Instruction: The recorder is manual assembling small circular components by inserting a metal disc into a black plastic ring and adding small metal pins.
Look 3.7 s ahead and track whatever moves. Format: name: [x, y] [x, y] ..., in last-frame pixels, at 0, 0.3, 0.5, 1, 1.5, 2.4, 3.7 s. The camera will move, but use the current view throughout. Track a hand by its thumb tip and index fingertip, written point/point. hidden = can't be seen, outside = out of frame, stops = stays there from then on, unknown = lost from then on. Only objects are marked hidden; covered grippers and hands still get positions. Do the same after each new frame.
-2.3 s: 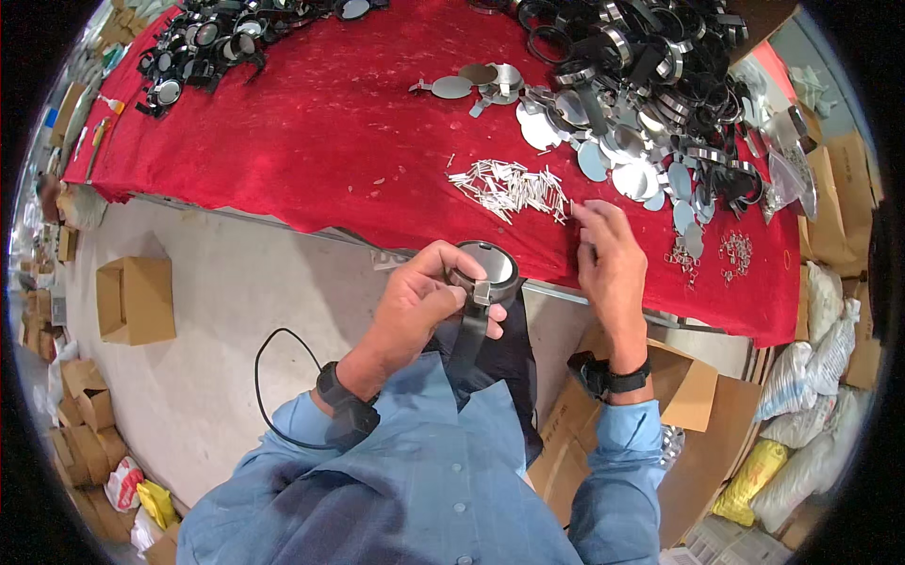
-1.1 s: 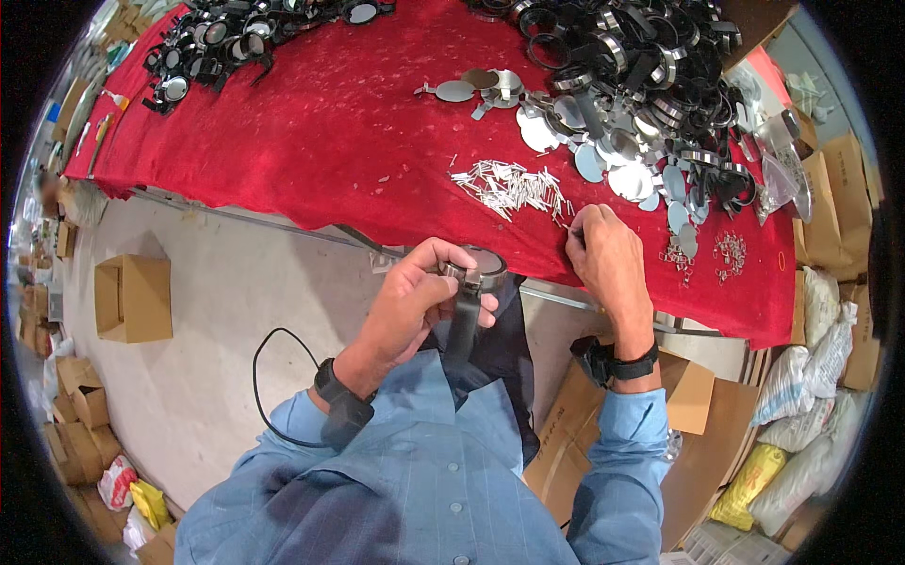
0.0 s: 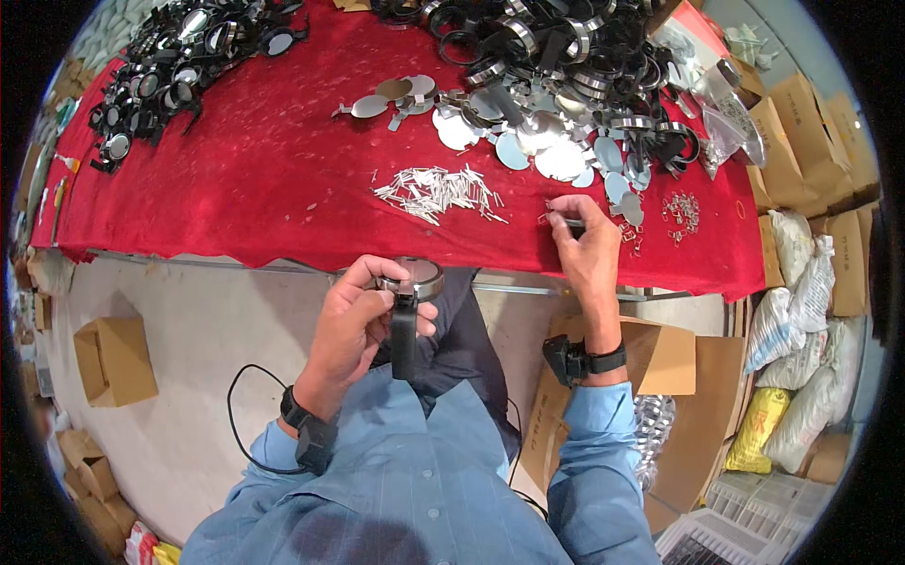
small flat black tool: [573, 225] [572, 228] [579, 235] [564, 243] [499, 298] [529, 233] [513, 256]
small wire spring: [543, 218] [542, 224] [548, 234] [508, 255] [449, 287] [422, 282] [417, 288]
left hand: [388, 293]/[401, 276] [384, 290]/[394, 273] [387, 291]/[399, 274] [391, 289]/[402, 271] [403, 286]/[415, 270] stops
right hand: [555, 216]/[559, 202] [556, 220]/[560, 205] [562, 231]/[566, 218] [558, 236]/[556, 226] [462, 288]/[464, 278] [511, 230]/[516, 223] [489, 255]/[485, 243]

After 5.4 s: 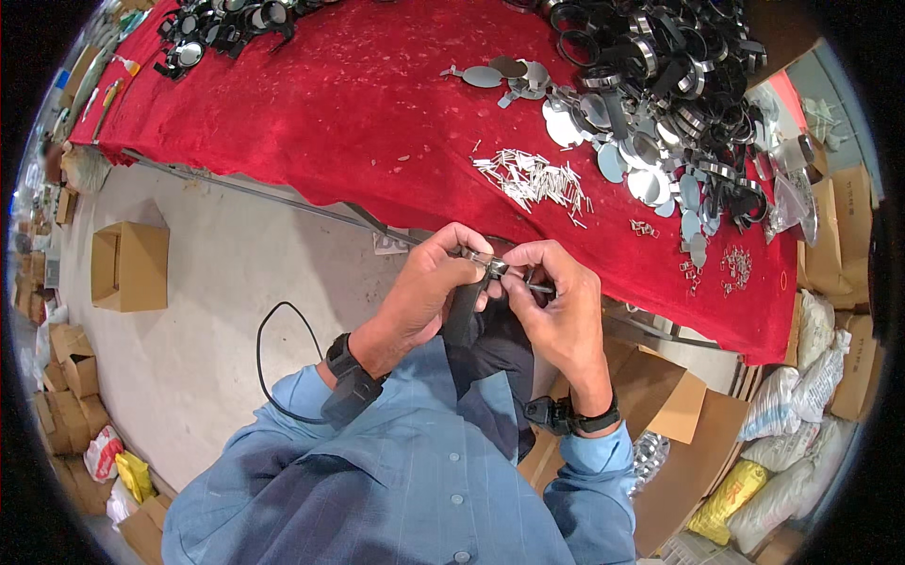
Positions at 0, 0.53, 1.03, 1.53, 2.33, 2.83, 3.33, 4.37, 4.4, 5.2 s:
small flat black tool: [540, 288] [537, 290] [536, 291] [532, 291] [526, 287] [523, 288] [516, 294] [525, 289] [526, 289] [535, 289]
right hand: [515, 281]/[514, 260] [514, 285]/[514, 261] [515, 286]/[513, 262] [511, 285]/[509, 264] [507, 285]/[505, 262] [502, 286]/[500, 263] [501, 292]/[494, 269] [504, 286]/[504, 267] stops

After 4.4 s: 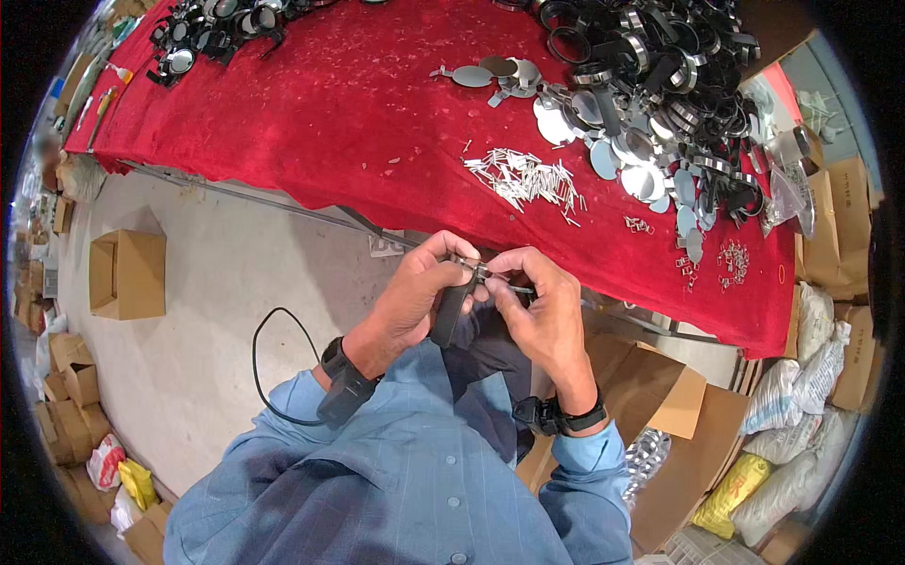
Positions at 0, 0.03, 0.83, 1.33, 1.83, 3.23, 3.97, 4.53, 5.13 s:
black ring with handle and metal lid: [468, 274] [468, 274] [473, 268] [471, 268] [472, 270] [481, 235] [403, 325] [384, 243] [406, 203]
small flat black tool: [520, 290] [521, 290] [530, 289] [530, 291] [529, 293] [542, 314] [476, 394] [443, 326] [480, 255]
left hand: [468, 272]/[473, 255] [468, 272]/[473, 254] [472, 269]/[476, 249] [471, 271]/[477, 250] [473, 275]/[479, 254] [483, 306]/[478, 265] [469, 399]/[439, 405] [436, 322]/[421, 306] [439, 247]/[407, 158]
right hand: [499, 287]/[498, 268] [500, 287]/[499, 268] [496, 282]/[498, 269] [500, 281]/[502, 264] [502, 281]/[503, 262] [494, 329]/[528, 292] [425, 401]/[464, 376] [409, 328]/[438, 325] [456, 259]/[457, 241]

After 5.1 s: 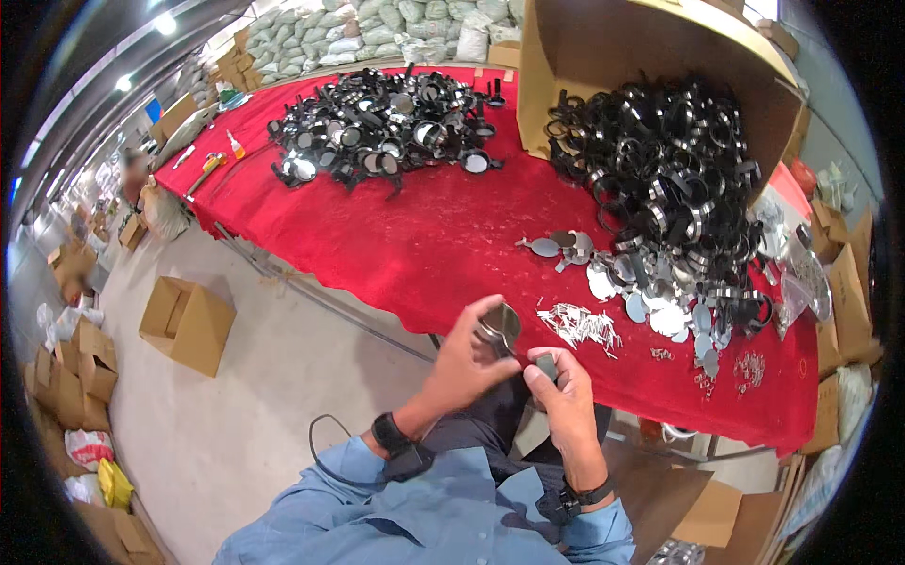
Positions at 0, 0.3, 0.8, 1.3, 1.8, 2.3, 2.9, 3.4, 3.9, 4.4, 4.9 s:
black ring with handle and metal lid: [498, 329] [426, 118] hidden hidden hidden hidden hidden hidden hidden hidden hidden
black ring with handle and steel band: [626, 261] [626, 261] [626, 261] [618, 264] [515, 241] [501, 297] [518, 323] [537, 334] [533, 340] [537, 343] [540, 345]
metal disc with tab: hidden hidden hidden hidden hidden hidden [605, 300] [579, 342] hidden hidden hidden
small flat black tool: [544, 366] [546, 357] [593, 306] hidden hidden hidden [630, 308] [601, 352] [580, 365] [588, 366] [590, 366]
left hand: [517, 361]/[501, 300] [429, 153]/[416, 110] [547, 241]/[546, 212] [583, 254]/[581, 241] [512, 238]/[527, 244] [483, 305]/[501, 301] [507, 337]/[524, 327] [536, 354]/[550, 342] stops
right hand: [529, 367]/[529, 357] [533, 360]/[530, 355] [588, 310]/[589, 300] [626, 273]/[637, 269] [573, 297]/[574, 286] [617, 312]/[611, 299] [614, 309]/[621, 301] [581, 341]/[583, 338] [559, 357]/[564, 352] [565, 357]/[570, 353] [564, 358]/[571, 355]

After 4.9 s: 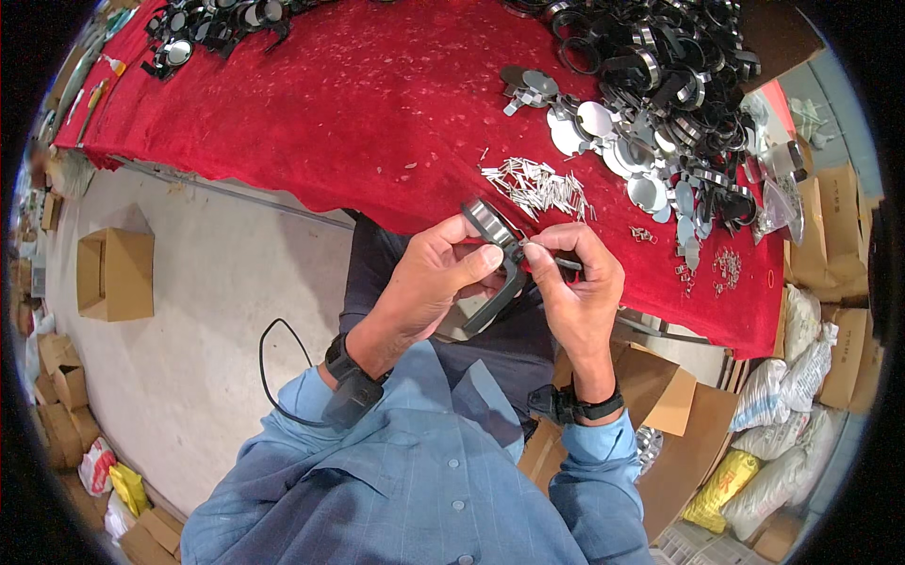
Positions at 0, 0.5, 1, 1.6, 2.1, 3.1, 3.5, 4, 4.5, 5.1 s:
black ring with handle and steel band: [493, 229] [498, 227] [485, 215] [497, 240] [497, 253] [512, 268] [512, 271] stops
metal disc with tab: hidden hidden [493, 209] [497, 237] [497, 250] [517, 258] [517, 262] stops
small flat black tool: [567, 264] [570, 262] [531, 290] [558, 253] [557, 259] [651, 249] [656, 271] [663, 255] [659, 262] [646, 255]
tangled clump of wire springs: [643, 234] [643, 234] [643, 234] [643, 234] [643, 234] [643, 234] [639, 248] [623, 254] stops
left hand: [496, 250]/[507, 232] [498, 247]/[507, 235] [482, 225]/[499, 217] [482, 250]/[500, 237] [482, 271]/[507, 252] [489, 294]/[506, 270] [491, 294]/[506, 273] [499, 290]/[500, 267] [490, 294]/[503, 275] [491, 290]/[503, 272]
right hand: [530, 249]/[541, 246] [531, 247]/[540, 243] [501, 276]/[507, 259] [527, 240]/[528, 223] [529, 251]/[518, 231] [647, 240]/[652, 222] [649, 264]/[657, 251] [638, 241]/[639, 242] [646, 250]/[651, 237] [635, 245]/[640, 237]

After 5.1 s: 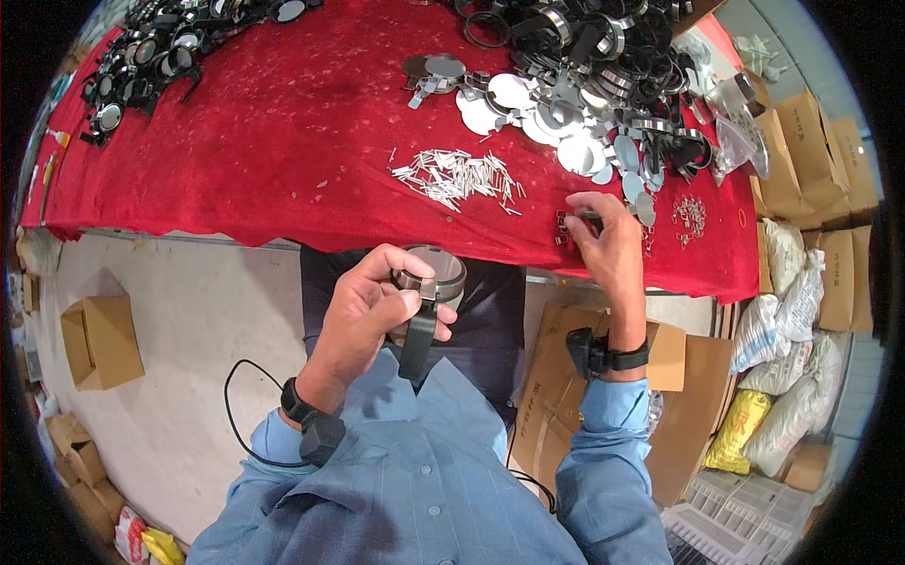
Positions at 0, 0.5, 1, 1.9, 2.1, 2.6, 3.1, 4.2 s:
small flat black tool: [590, 222] [607, 197] [598, 236] [523, 285] [497, 291] [481, 290] [535, 236] [525, 215]
small wire spring: hidden [562, 239] [562, 239] [462, 283] [437, 288] [438, 281] [439, 274] [446, 281]
tangled clump of wire springs: [561, 225] [543, 187] [543, 187] [543, 187] [543, 187] [543, 187] [543, 187] hidden
left hand: [412, 297]/[424, 274] [414, 289]/[422, 270] [416, 287]/[426, 270] [423, 282]/[432, 267] [425, 282]/[433, 269] [429, 280]/[439, 264] [423, 274]/[433, 260] [428, 281]/[438, 267]
right hand: [576, 214]/[580, 204] [583, 188]/[585, 187] [577, 223]/[584, 224] [485, 277]/[483, 265] [461, 287]/[457, 273] [454, 283]/[448, 268] [506, 232]/[508, 221] [514, 213]/[518, 204]

